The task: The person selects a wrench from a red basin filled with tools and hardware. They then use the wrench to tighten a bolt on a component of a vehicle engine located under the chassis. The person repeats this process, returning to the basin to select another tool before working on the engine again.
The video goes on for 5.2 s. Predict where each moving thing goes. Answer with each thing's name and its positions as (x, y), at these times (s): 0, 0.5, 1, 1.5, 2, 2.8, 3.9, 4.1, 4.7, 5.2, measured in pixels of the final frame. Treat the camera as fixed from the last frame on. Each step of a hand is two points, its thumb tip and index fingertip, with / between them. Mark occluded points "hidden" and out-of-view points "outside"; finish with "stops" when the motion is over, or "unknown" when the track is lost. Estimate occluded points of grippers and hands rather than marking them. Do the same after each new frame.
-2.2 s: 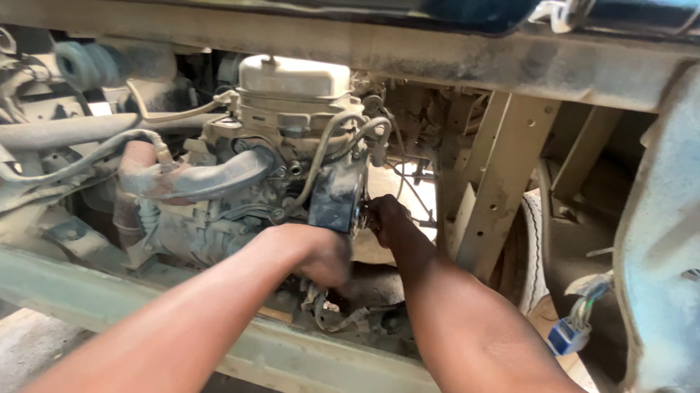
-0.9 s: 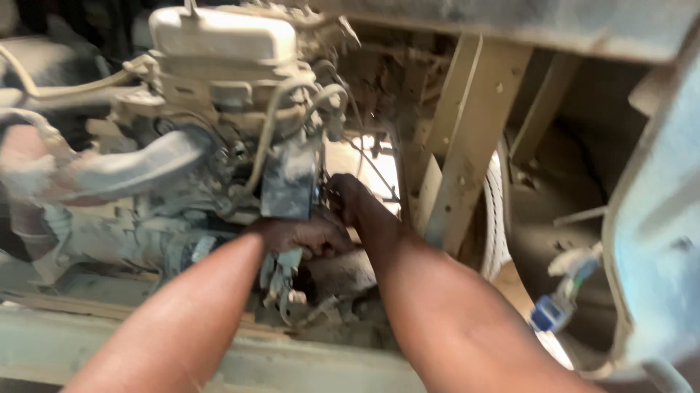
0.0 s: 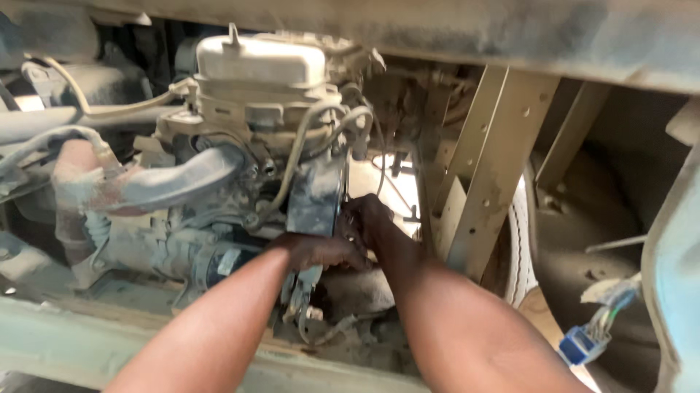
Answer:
left hand: (367, 268)/(373, 265) (363, 271)/(359, 268) (364, 276)/(358, 272) (367, 270)/(357, 271) (369, 273)/(348, 270) stops

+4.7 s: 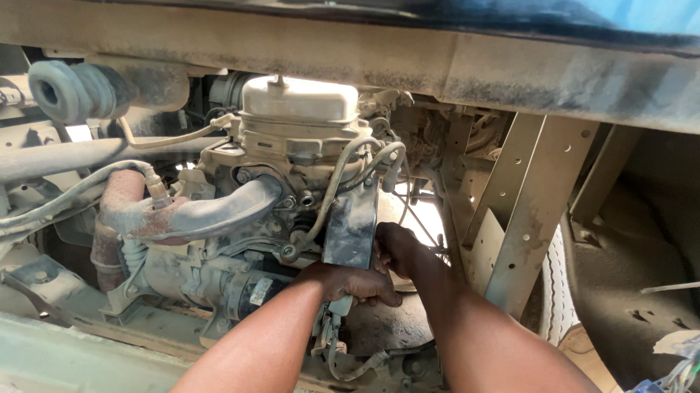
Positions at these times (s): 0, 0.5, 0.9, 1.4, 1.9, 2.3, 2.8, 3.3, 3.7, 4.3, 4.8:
left hand: (397, 304)/(380, 301) (399, 303)/(381, 301) (397, 305)/(381, 301) (399, 306)/(383, 302) (396, 309)/(382, 307) (398, 310)/(382, 305) (399, 312)/(385, 309) (396, 311)/(383, 309) (394, 312)/(381, 308) (390, 315)/(385, 310) (390, 320)/(391, 311)
right hand: (374, 231)/(376, 241) (378, 229)/(379, 235) (378, 228)/(378, 234) (380, 239)/(380, 241) (379, 234)/(382, 239) (382, 240)/(382, 238) (380, 239)/(381, 239) (389, 253)/(377, 241) (388, 253)/(371, 240) (373, 248)/(371, 253) (388, 267)/(376, 259)

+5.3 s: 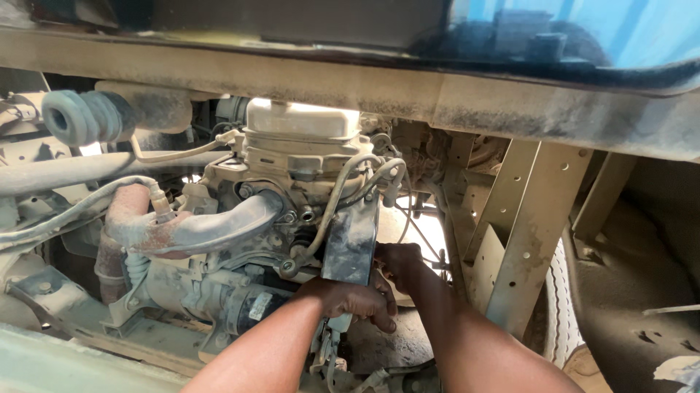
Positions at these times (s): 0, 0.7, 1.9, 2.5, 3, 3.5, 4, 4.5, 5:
left hand: (388, 329)/(392, 319) (393, 327)/(387, 325) (399, 321)/(396, 313) (399, 328)/(391, 325) (386, 307)/(378, 310) (388, 315)/(380, 316) (391, 315)/(382, 316) (387, 309)/(375, 312) (393, 319)/(381, 321)
right hand: (373, 263)/(373, 258) (381, 273)/(379, 265) (385, 268)/(384, 254) (379, 245)/(378, 256) (392, 256)/(386, 255) (386, 255)/(384, 266) (394, 256)/(388, 257) (377, 253)/(385, 263) (381, 266)/(381, 269)

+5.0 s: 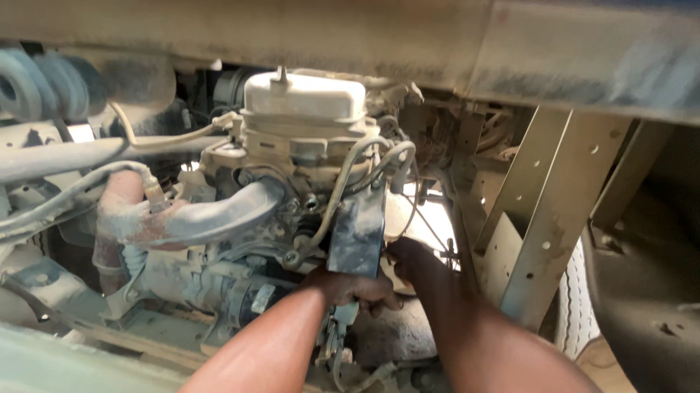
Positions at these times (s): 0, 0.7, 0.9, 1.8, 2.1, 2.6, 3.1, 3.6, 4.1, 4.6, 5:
right hand: (385, 253)/(385, 256) (386, 242)/(380, 249) (386, 239)/(383, 247) (388, 245)/(381, 250) (386, 244)/(381, 247) (388, 243)/(390, 245) (398, 264)/(388, 255) (395, 262)/(388, 255) (395, 263)/(381, 252) (395, 247)/(387, 239) (395, 242)/(392, 239)

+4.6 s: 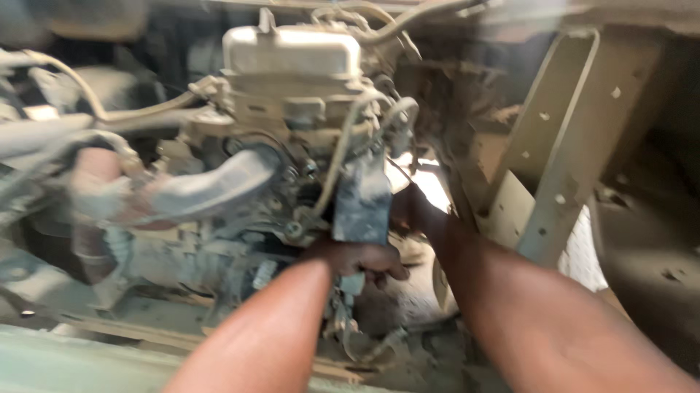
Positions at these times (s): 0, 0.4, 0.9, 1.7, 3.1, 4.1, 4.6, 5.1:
left hand: (405, 274)/(394, 277) (409, 270)/(396, 276) (405, 270)/(390, 277) (402, 271)/(394, 276) (404, 273)/(394, 276) (395, 269)/(383, 274) (388, 275)/(378, 276) (386, 243)/(385, 248)
right hand: (393, 217)/(384, 209) (392, 212)/(388, 209) (389, 213)/(390, 213) (385, 210)/(390, 215) (367, 209)/(384, 221) (385, 215)/(380, 214) (377, 214)/(382, 220) (377, 222)/(378, 225)

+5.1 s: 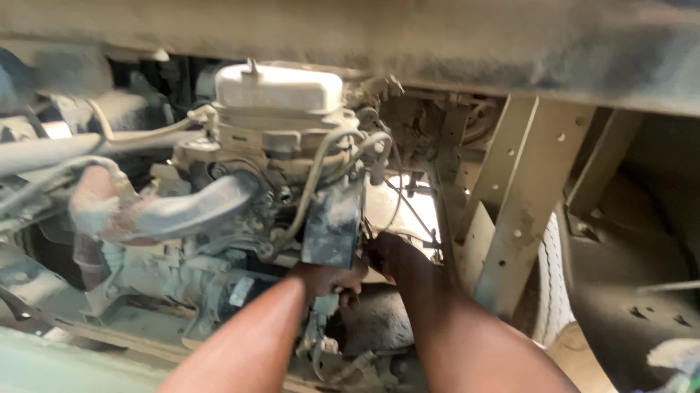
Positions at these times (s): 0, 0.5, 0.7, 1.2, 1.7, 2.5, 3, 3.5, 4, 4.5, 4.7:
left hand: (365, 263)/(365, 268) (365, 275)/(375, 272) (364, 267)/(371, 263) (366, 270)/(370, 275) (360, 276)/(362, 278) (365, 283)/(364, 300) (366, 283)/(369, 296) (368, 279)/(371, 293) (365, 283)/(369, 298) (362, 283)/(365, 296) (361, 287)/(364, 300)

